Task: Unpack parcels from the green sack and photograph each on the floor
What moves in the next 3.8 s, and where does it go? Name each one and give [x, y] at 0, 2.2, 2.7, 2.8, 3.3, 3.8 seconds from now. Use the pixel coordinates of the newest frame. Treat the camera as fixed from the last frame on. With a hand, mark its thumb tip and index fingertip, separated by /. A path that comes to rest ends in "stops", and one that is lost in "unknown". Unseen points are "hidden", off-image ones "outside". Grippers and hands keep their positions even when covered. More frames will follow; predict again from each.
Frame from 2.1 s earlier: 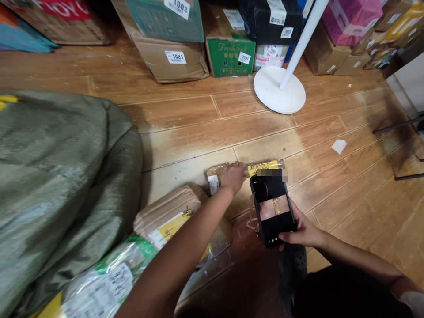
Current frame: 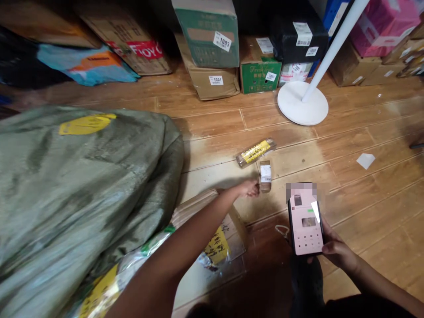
black smartphone: [305, 220] [321, 213] [317, 218] stops
right hand: [319, 252]/[303, 210] [336, 245]/[319, 209] [332, 249]/[315, 208] [332, 250]/[315, 210] [334, 249]/[317, 212] [330, 250]/[313, 212]

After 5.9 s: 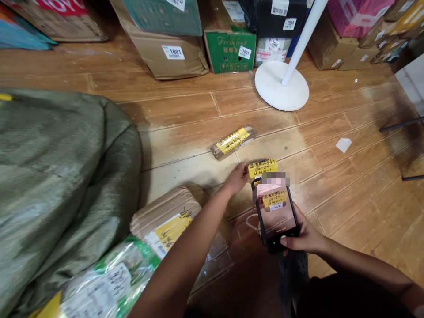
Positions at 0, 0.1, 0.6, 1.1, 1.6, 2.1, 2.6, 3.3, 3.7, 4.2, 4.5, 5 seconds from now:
black smartphone: [276, 215] [276, 215] [277, 211] [282, 208] [290, 202] [302, 199] [286, 208] [276, 210] stops
small box with yellow and white labels: hidden hidden [260, 163] [260, 163] [264, 167] stops
right hand: [279, 247]/[275, 204] [279, 248]/[275, 204] [280, 245]/[277, 204] [285, 235]/[282, 198] [292, 228]/[288, 197] [304, 221]/[300, 195] [291, 236]/[283, 198] [278, 243]/[275, 199] [277, 242]/[275, 200] [277, 241]/[276, 199] [277, 243]/[275, 201] [287, 242]/[274, 200]

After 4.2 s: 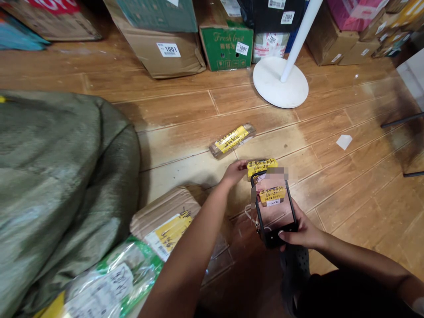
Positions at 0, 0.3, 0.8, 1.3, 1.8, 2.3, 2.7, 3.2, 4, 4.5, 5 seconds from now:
black smartphone: [275, 209] [276, 209] [274, 211] [277, 208] [287, 206] [286, 210] [289, 211] [254, 259] [221, 280] stops
small box with yellow and white labels: [262, 168] [262, 168] [263, 168] [249, 154] [245, 156] stops
larger brown cardboard parcel with yellow label: [170, 224] [170, 224] [170, 224] [170, 224] [174, 244] [206, 207] [201, 203] [186, 216] stops
right hand: [277, 240]/[276, 198] [277, 241]/[275, 200] [287, 241]/[273, 198] [290, 240]/[278, 198] [295, 232]/[286, 199] [295, 235]/[285, 200] [299, 237]/[288, 205] [278, 293]/[249, 230] outside/[223, 258] outside/[225, 254] outside/[223, 267]

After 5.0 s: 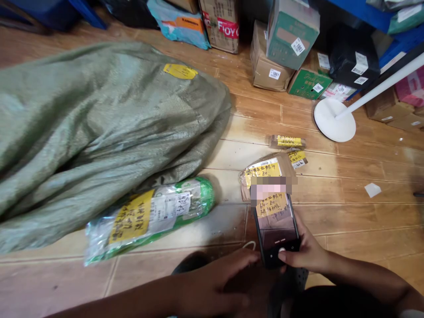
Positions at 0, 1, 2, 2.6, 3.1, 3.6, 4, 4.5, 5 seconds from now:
black smartphone: [276, 223] [274, 224] [313, 208] [320, 209] [325, 208] [321, 210] [319, 209] [286, 219] [272, 221]
larger brown cardboard parcel with yellow label: [267, 173] [267, 173] [271, 182] [264, 208] [264, 180] [265, 179] [265, 178] [262, 170] [262, 170]
left hand: [246, 305]/[264, 260] [251, 219]/[263, 203] [252, 204]/[260, 192] [236, 231]/[248, 239] [242, 186]/[242, 177] unknown
right hand: [276, 261]/[274, 219] [275, 266]/[270, 221] [314, 231]/[311, 213] [328, 228]/[322, 211] [332, 230]/[324, 210] [328, 232]/[321, 211] [326, 233]/[317, 213] [301, 256]/[282, 207] [273, 262]/[271, 210]

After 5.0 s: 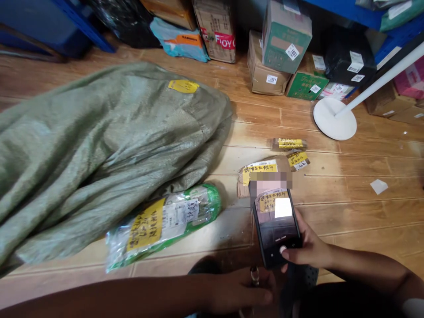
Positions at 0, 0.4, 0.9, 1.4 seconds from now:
left hand: [273, 304]/[267, 305] [252, 249]/[276, 235] [262, 192]/[261, 189] [256, 235]/[283, 244]

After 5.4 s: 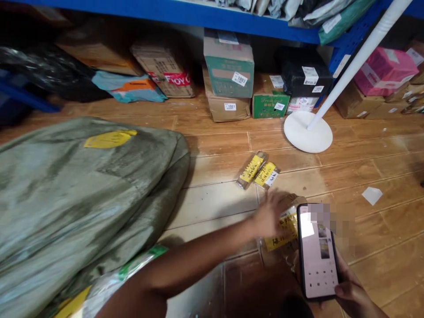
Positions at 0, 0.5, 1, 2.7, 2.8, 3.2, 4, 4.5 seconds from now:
black smartphone: [317, 252] [325, 266] [285, 300] outside outside outside outside [252, 292]
larger brown cardboard parcel with yellow label: [284, 229] [282, 192] [272, 194] stops
green and clear plastic package: [109, 283] [109, 283] outside outside outside outside [177, 267] [134, 314]
left hand: [288, 233]/[292, 209] [280, 218]/[283, 192] outside outside outside outside [189, 295]/[180, 293] outside
right hand: [336, 288]/[314, 242] [325, 281]/[313, 242] outside/[278, 269] outside outside outside outside/[231, 299] outside/[255, 282]

